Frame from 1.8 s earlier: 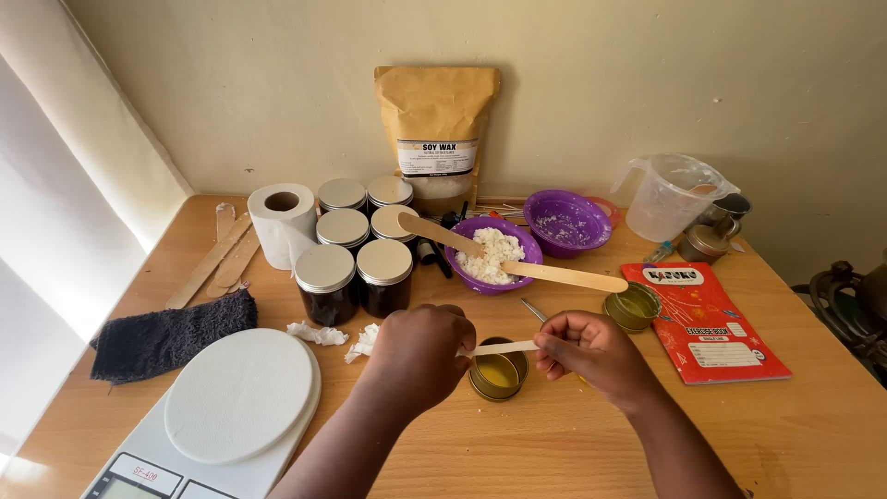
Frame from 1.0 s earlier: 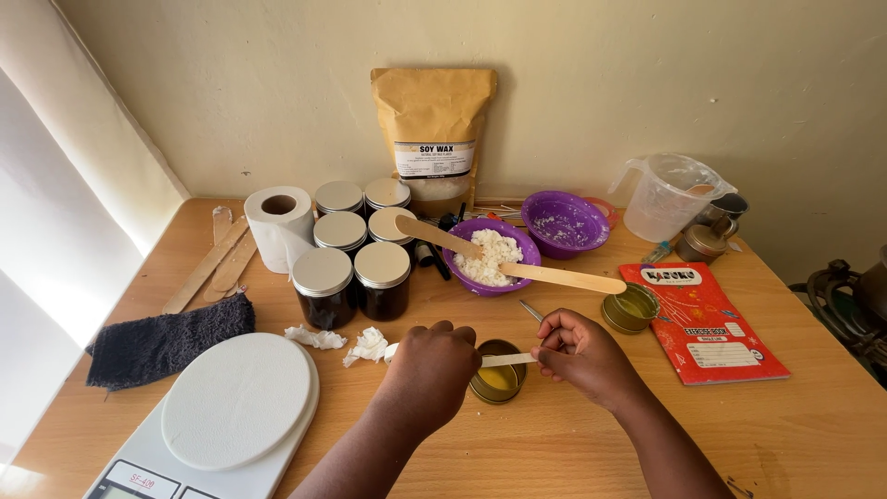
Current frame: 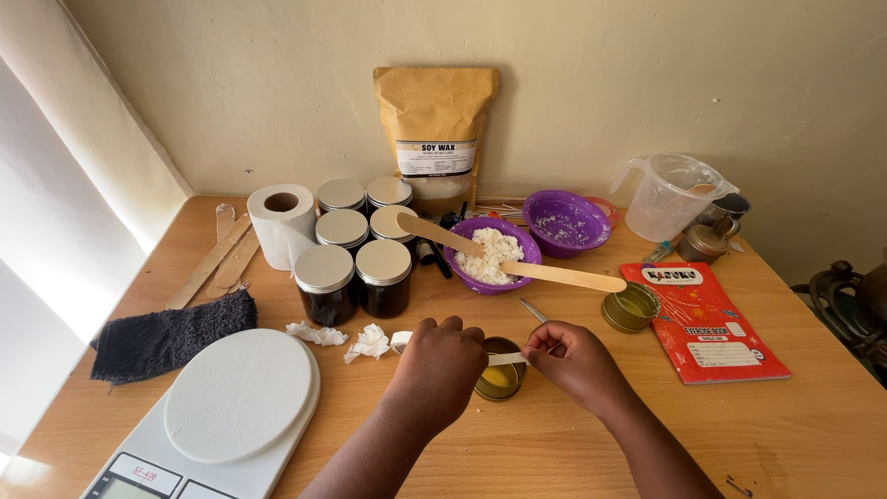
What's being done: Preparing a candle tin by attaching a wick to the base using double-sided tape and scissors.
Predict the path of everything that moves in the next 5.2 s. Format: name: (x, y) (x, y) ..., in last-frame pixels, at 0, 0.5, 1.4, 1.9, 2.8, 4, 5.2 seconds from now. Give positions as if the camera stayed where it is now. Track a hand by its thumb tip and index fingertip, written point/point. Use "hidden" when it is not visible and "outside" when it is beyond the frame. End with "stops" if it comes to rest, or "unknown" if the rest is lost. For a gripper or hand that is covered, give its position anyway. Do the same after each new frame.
yellow-handled scissors: (535, 310) (535, 310) (535, 310) (535, 310) (535, 310) (567, 345) (559, 345)
gold candle tin: (499, 370) (499, 370) (499, 370) (499, 370) (499, 370) (500, 364) (473, 350)
left hand: (451, 366)/(465, 375) (451, 371)/(467, 379) (445, 379)/(459, 388) (445, 381)/(463, 373) (466, 368)/(467, 378) (505, 395)/(478, 323) (487, 374)/(460, 323)
right hand: (524, 351)/(527, 356) (508, 365)/(505, 369) (522, 357)/(537, 358) (521, 355)/(536, 359) (522, 357)/(540, 357) (573, 345)/(581, 343) (565, 378)/(560, 361)

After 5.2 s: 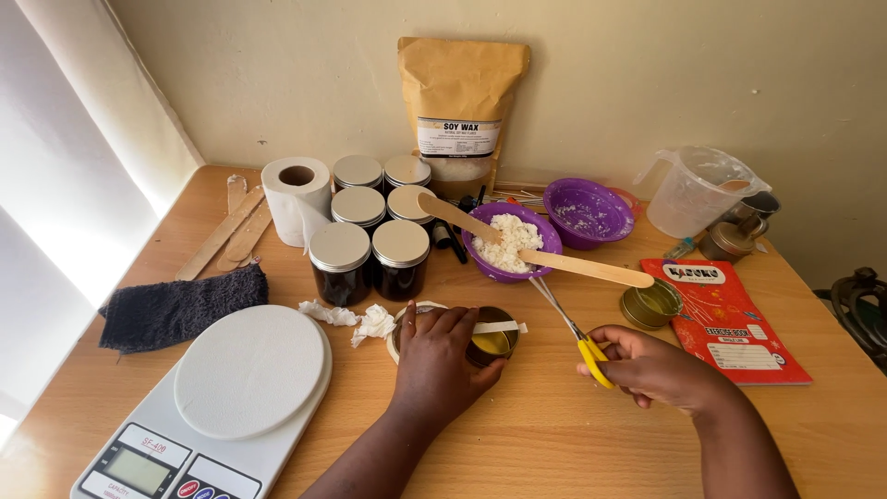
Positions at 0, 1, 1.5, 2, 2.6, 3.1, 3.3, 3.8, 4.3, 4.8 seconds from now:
yellow-handled scissors: (579, 337) (557, 381) (539, 375) stops
left hand: (502, 362)/(477, 308) (502, 363)/(478, 308) (502, 365)/(479, 310) (503, 369)/(482, 315) (502, 369)/(480, 316) (504, 371)/(481, 316) (503, 369)/(481, 316) (502, 371)/(481, 317) (501, 371)/(481, 315) (505, 366)/(510, 337)
right hand: (582, 371)/(576, 353) (576, 387)/(541, 407) (538, 388)/(519, 391) (534, 381)/(518, 391) (517, 402)/(520, 405) (510, 405)/(542, 422) (510, 406)/(545, 422) (510, 408)/(551, 424) (511, 405)/(541, 422) (523, 396)/(519, 402)

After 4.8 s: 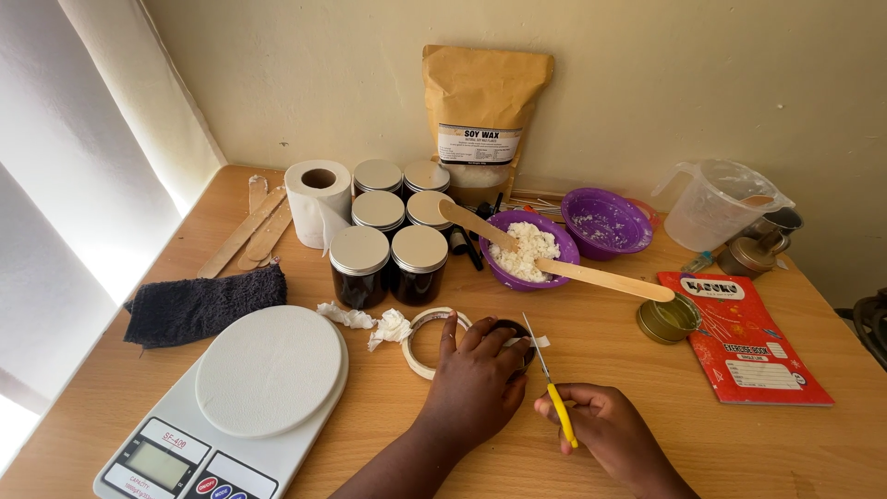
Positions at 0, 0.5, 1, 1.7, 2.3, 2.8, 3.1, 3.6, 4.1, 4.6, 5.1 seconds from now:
roll of white tape: (437, 342) (437, 342) (437, 342) (437, 342) (437, 342) (437, 342) (437, 342) (460, 345) (451, 338) (455, 329) (460, 316)
yellow-handled scissors: (552, 385) (557, 382) (557, 384) (559, 385) (571, 375) (573, 377) (575, 378) (581, 386) (510, 435) (496, 417) (500, 411)
left hand: (522, 377)/(527, 347) (525, 383)/(534, 346) (521, 390)/(532, 341) (518, 389)/(531, 338) (523, 388)/(535, 344) (530, 390)/(538, 344) (524, 382)/(506, 297) (473, 375)/(459, 363) (465, 358)/(452, 361) (474, 346)/(470, 323) (471, 330)/(477, 313)
right hand: (539, 407)/(534, 413) (559, 385)/(534, 405) (558, 388)/(535, 408) (559, 393)/(540, 408) (579, 375)/(550, 396) (580, 376)/(549, 396) (581, 378)/(552, 398) (586, 404)/(556, 404) (487, 480)/(510, 479) (475, 445)/(486, 449) (481, 436)/(487, 452)

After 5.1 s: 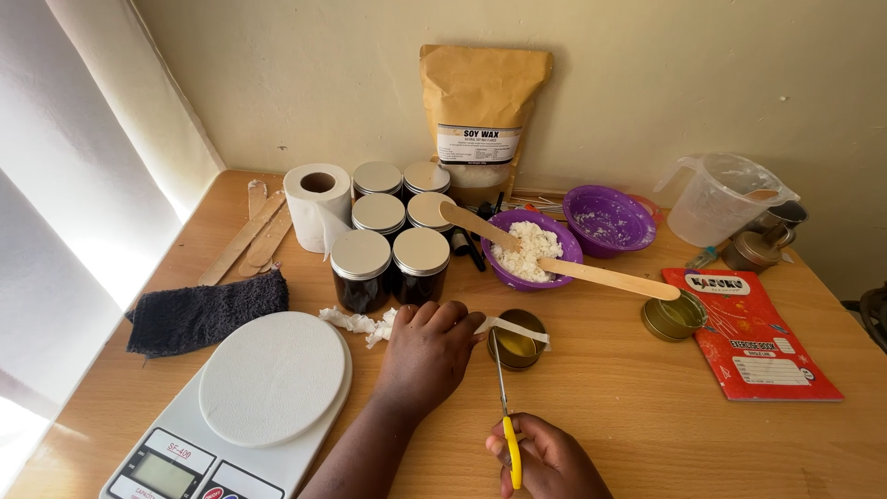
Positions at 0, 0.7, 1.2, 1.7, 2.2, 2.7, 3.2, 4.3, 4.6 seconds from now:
roll of white tape: (464, 326) (460, 335) (460, 336) (459, 332) (462, 331) (462, 333) (463, 333) (461, 333) (441, 325)
yellow-handled scissors: (506, 414) (518, 430) (520, 405) (511, 394) (512, 391) (512, 391) (511, 393) (510, 394) (552, 371)
left hand: (475, 333)/(480, 316) (476, 327)/(477, 327) (479, 329)/(475, 327) (479, 328)/(476, 328) (481, 330)/(478, 328) (484, 332)/(480, 329) (485, 334)/(480, 329) (483, 333)/(476, 328) (473, 316)/(445, 320)
right hand: (488, 441)/(494, 456) (517, 445)/(503, 460) (528, 409)/(501, 433) (513, 404)/(492, 417) (514, 400)/(495, 417) (510, 402)/(497, 418) (509, 405)/(500, 423) (506, 419)/(495, 421) (536, 419)/(525, 378)

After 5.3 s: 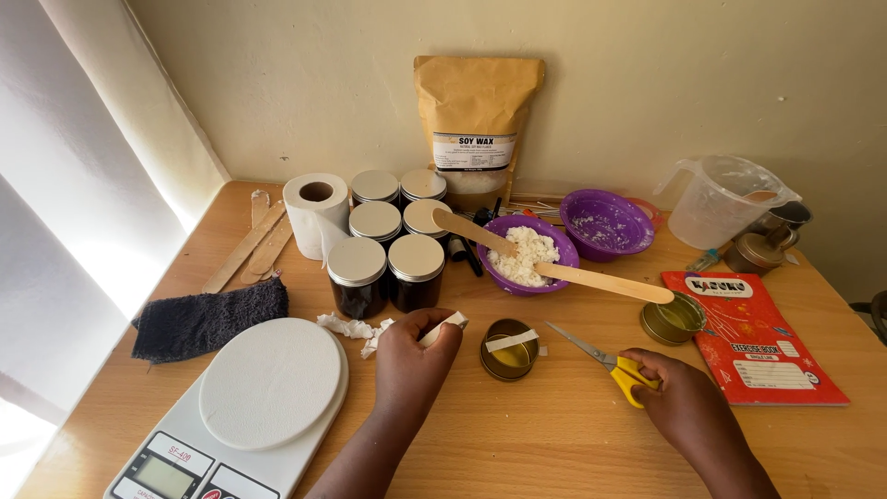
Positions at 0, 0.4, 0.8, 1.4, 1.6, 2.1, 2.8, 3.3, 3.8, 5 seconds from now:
roll of white tape: (441, 330) (441, 318) (423, 330) stops
long white wick with metal tab: hidden hidden hidden hidden hidden hidden (542, 186) (539, 149) hidden hidden
left hand: (451, 328)/(464, 322) (442, 303)/(448, 354) (456, 347)/(448, 353) (457, 323)/(457, 326) (456, 321)/(456, 325) (458, 313)/(457, 325) (450, 316)/(447, 333) stops
right hand: (638, 389)/(623, 353) (642, 383)/(643, 344) (621, 389)/(634, 344) (594, 221)/(608, 249) (556, 188)/(549, 197) (557, 205)/(557, 204) (557, 176)/(555, 182) (541, 157)/(540, 163) (544, 188)/(539, 190) (548, 187)/(544, 192)

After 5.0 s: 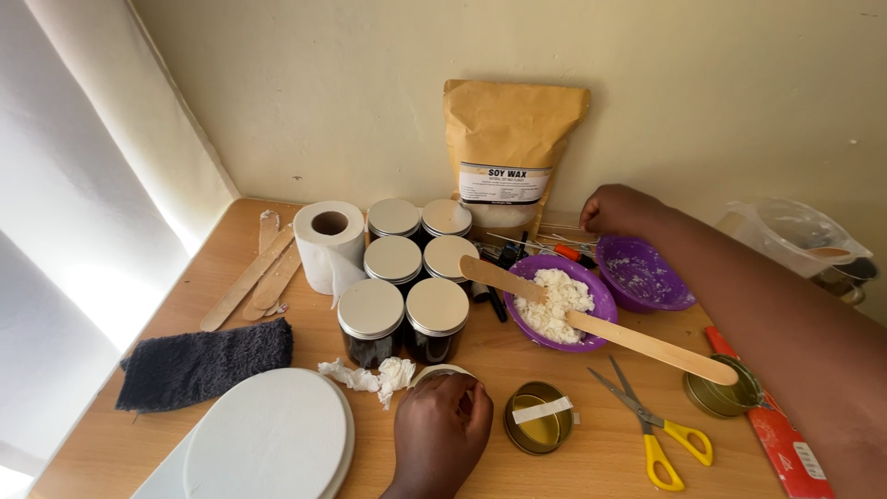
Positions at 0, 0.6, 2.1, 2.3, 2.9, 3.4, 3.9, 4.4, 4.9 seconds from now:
short white wick with metal tab: hidden hidden (589, 225) (581, 217) (550, 350) (554, 428) (568, 447) (579, 443) (580, 446)
left hand: (478, 387)/(472, 407) (476, 387)/(469, 407) (476, 389)/(473, 412) (477, 389)/(474, 412) (478, 396)/(483, 397) (536, 441)/(513, 420) (550, 464)/(547, 429) (551, 465)/(557, 437) (552, 464)/(560, 444)
right hand: (586, 229)/(580, 233) (569, 245)/(561, 242) (593, 219)/(588, 218) (580, 203)/(588, 202) (565, 327)/(570, 325) (577, 432)/(584, 430) (573, 468)/(570, 442) (594, 440)/(582, 432) (615, 427)/(610, 416)

